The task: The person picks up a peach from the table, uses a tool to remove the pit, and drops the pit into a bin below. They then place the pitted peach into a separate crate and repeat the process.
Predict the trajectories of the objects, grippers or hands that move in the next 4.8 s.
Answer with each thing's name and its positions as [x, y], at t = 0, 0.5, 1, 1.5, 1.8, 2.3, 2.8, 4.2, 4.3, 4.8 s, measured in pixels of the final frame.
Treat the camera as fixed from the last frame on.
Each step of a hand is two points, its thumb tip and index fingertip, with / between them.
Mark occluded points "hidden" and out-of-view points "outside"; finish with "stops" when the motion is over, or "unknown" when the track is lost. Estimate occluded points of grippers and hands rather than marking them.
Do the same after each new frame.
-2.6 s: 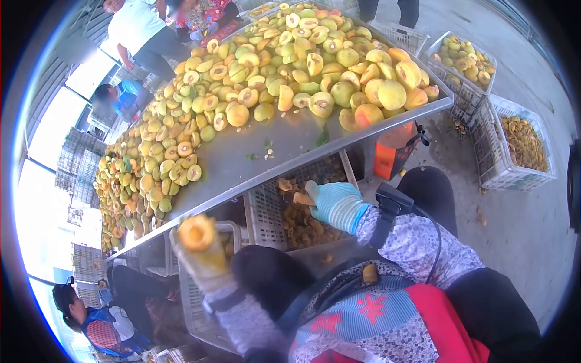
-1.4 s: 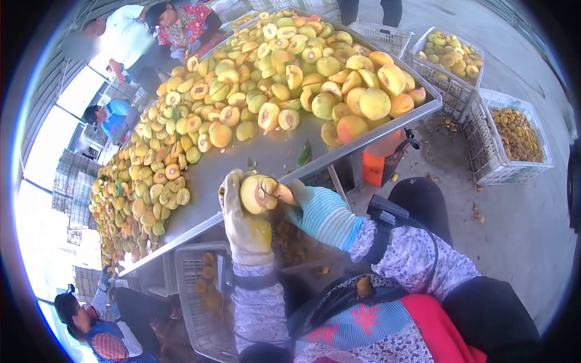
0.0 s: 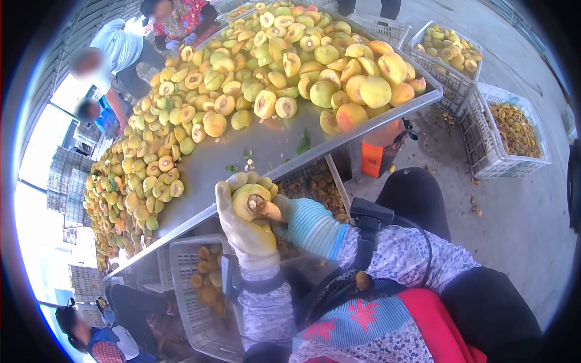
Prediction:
pitting tool with wooden handle: [270, 210] [275, 216] [274, 220] [275, 228] [277, 227] [279, 239] [277, 239] [304, 153] [298, 154] [270, 196]
yellow-green peach half: [251, 201] [260, 205] [261, 206] [262, 214] [263, 213] [269, 224] [248, 207] hidden hidden hidden
orange peach half: [264, 104] [264, 104] [264, 104] [264, 104] [264, 104] [264, 104] [264, 104] [266, 133] [268, 155] [249, 193]
left hand: [218, 190]/[239, 178] [240, 185]/[260, 186] [232, 184]/[256, 185] [228, 189]/[255, 195] [227, 186]/[257, 192] [245, 190]/[269, 212] [214, 188]/[237, 186] [259, 119]/[263, 121] [257, 134]/[261, 133] [206, 185]/[237, 167]
right hand: [270, 222]/[277, 209] [277, 229]/[282, 219] [276, 235]/[278, 232] [277, 246]/[277, 249] [284, 248]/[285, 251] [276, 252]/[281, 253] [284, 257]/[288, 257] [300, 176]/[308, 164] [293, 172]/[297, 162] [278, 211]/[284, 195]

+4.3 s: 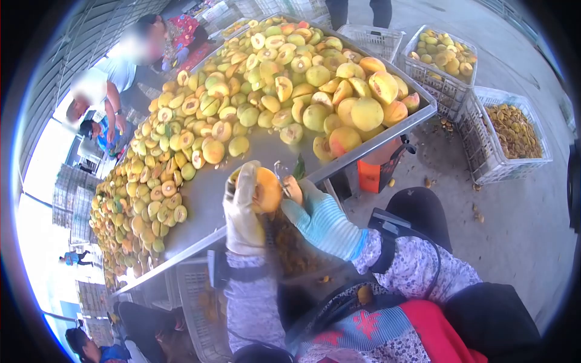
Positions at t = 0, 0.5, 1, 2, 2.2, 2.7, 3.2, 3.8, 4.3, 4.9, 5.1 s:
pitting tool with wooden handle: [290, 187] [266, 226] [266, 232] [269, 244] [271, 255] [277, 255] [275, 258] [275, 263] [281, 257] [267, 245] [255, 250]
orange peach half: [261, 190] [244, 229] [245, 232] [256, 236] [261, 243] [265, 246] [259, 246] [266, 253] [264, 242] [226, 238] [235, 248]
left hand: [249, 170]/[255, 165] [206, 219]/[234, 199] [206, 227]/[232, 205] [219, 219]/[244, 210] [228, 217]/[259, 220] [235, 218]/[266, 221] [222, 224]/[251, 217] [233, 221]/[265, 223] [232, 214]/[255, 214] [208, 237]/[215, 216] [205, 242]/[219, 219]
right hand: [286, 205]/[290, 194] [275, 240]/[280, 225] [272, 244]/[278, 230] [269, 257]/[278, 252] [273, 269]/[277, 270] [283, 273]/[287, 273] [273, 271]/[277, 274] [273, 275]/[280, 283] [281, 274]/[281, 271] [268, 267]/[275, 262] [254, 263]/[263, 257]

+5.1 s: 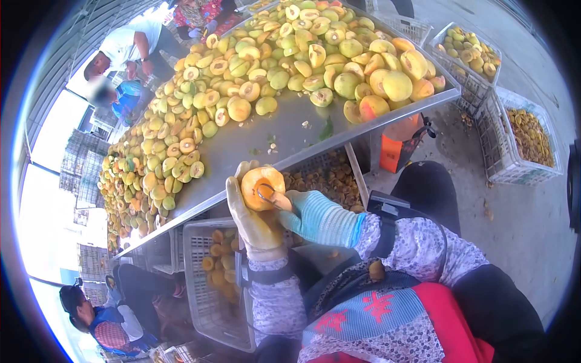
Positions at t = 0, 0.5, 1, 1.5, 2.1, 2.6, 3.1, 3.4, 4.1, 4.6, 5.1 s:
pitting tool with wooden handle: [279, 200] [284, 212] [286, 195] [277, 213] [305, 225] [318, 177] [314, 160] [295, 166] [284, 184] [289, 196] [294, 204]
orange peach half: [262, 188] [267, 189] [268, 190] [267, 196] [249, 204] hidden hidden hidden hidden hidden hidden
green-skinned peach half: [266, 106] [266, 106] [266, 106] [266, 106] [266, 106] [266, 106] [269, 114] [272, 153] [264, 175] [277, 179] [282, 184]
left hand: [228, 183]/[245, 164] [232, 181]/[249, 166] [230, 185]/[254, 166] [226, 188]/[250, 173] [207, 190]/[232, 180] [199, 175]/[199, 167] [267, 99]/[271, 97] [250, 137]/[269, 129] [237, 159]/[262, 152] [247, 160]/[277, 158] [255, 157]/[290, 170]
right hand: [277, 211]/[285, 209] [290, 223]/[297, 216] [280, 211]/[286, 203] [273, 218]/[285, 223] [306, 232]/[323, 229] [323, 187]/[329, 177] [319, 175]/[324, 163] [298, 180]/[304, 166] [286, 194]/[293, 185] [283, 203]/[287, 200] [289, 214]/[292, 224]

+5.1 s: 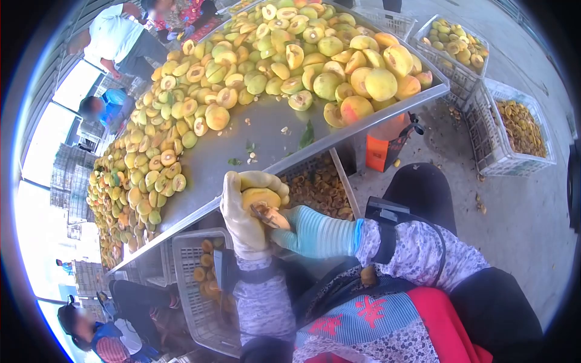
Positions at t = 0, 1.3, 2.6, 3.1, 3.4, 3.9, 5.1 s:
pitting tool with wooden handle: [275, 219] [288, 222] [272, 200] [276, 210] [279, 215] [279, 215] [281, 226]
small pale green peach half: [300, 100] [300, 100] [255, 193] [260, 200] [264, 205] [263, 200] [271, 209]
left hand: [227, 176]/[267, 187] [189, 200]/[183, 190] [205, 184]/[246, 171] [215, 186]/[253, 185] [226, 175]/[268, 186] [227, 172]/[265, 181] [240, 172]/[263, 203]
right hand: [269, 231]/[274, 239] [300, 231]/[305, 217] [273, 212]/[283, 200] [275, 223]/[281, 213] [276, 229]/[282, 227] [272, 228]/[276, 238] [279, 243]/[283, 250]

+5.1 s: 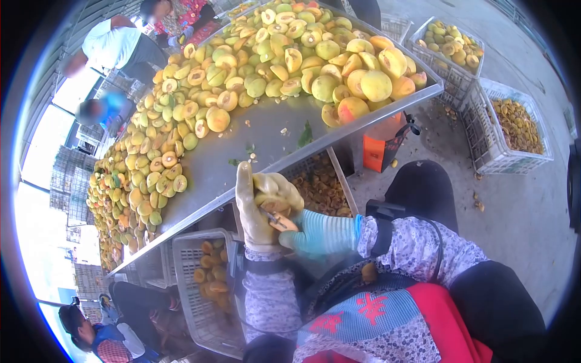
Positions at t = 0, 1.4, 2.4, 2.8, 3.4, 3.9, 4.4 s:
pitting tool with wooden handle: [281, 222] [281, 174] [272, 189] [276, 197] [280, 206] [281, 209] [285, 215]
large yellow-orange peach half: [218, 119] [229, 134] [255, 176] [261, 180] [263, 190] [271, 191] [275, 196]
left hand: [243, 168]/[264, 198] [208, 133]/[228, 119] [216, 171]/[240, 152] [225, 172]/[251, 159] [236, 166]/[264, 168] [246, 168]/[268, 175] [249, 170]/[271, 179]
right hand: [279, 238]/[284, 246] [281, 191]/[287, 175] [271, 200]/[278, 186] [273, 208]/[279, 197] [276, 219]/[276, 216] [280, 221]/[283, 219] [282, 230]/[287, 234]

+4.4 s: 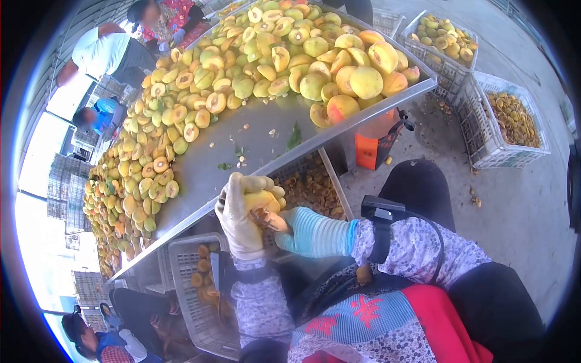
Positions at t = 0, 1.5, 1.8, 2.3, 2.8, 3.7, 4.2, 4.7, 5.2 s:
pitting tool with wooden handle: [274, 221] [277, 231] [278, 231] [299, 216] [294, 203] [266, 185] [250, 185] [259, 204] [267, 201]
large yellow-orange peach half: [261, 204] [268, 209] [270, 212] [199, 228] hidden hidden hidden hidden hidden
small yellow peach half: hidden hidden hidden hidden hidden [216, 163] [226, 179] [237, 183] [236, 201]
left hand: [234, 178]/[257, 185] [234, 180]/[261, 193] [238, 187]/[265, 189] [180, 220]/[187, 209] [220, 121]/[216, 114] [208, 154]/[204, 144] [194, 165]/[217, 147] [206, 164]/[230, 152] [206, 171]/[223, 155]
right hand: [271, 236]/[277, 239] [274, 250]/[277, 254] [277, 245]/[272, 241] [308, 217]/[312, 212] [294, 222]/[298, 207] [267, 201]/[266, 183] [246, 197]/[255, 182] [247, 206]/[249, 208] [266, 219]/[259, 224]

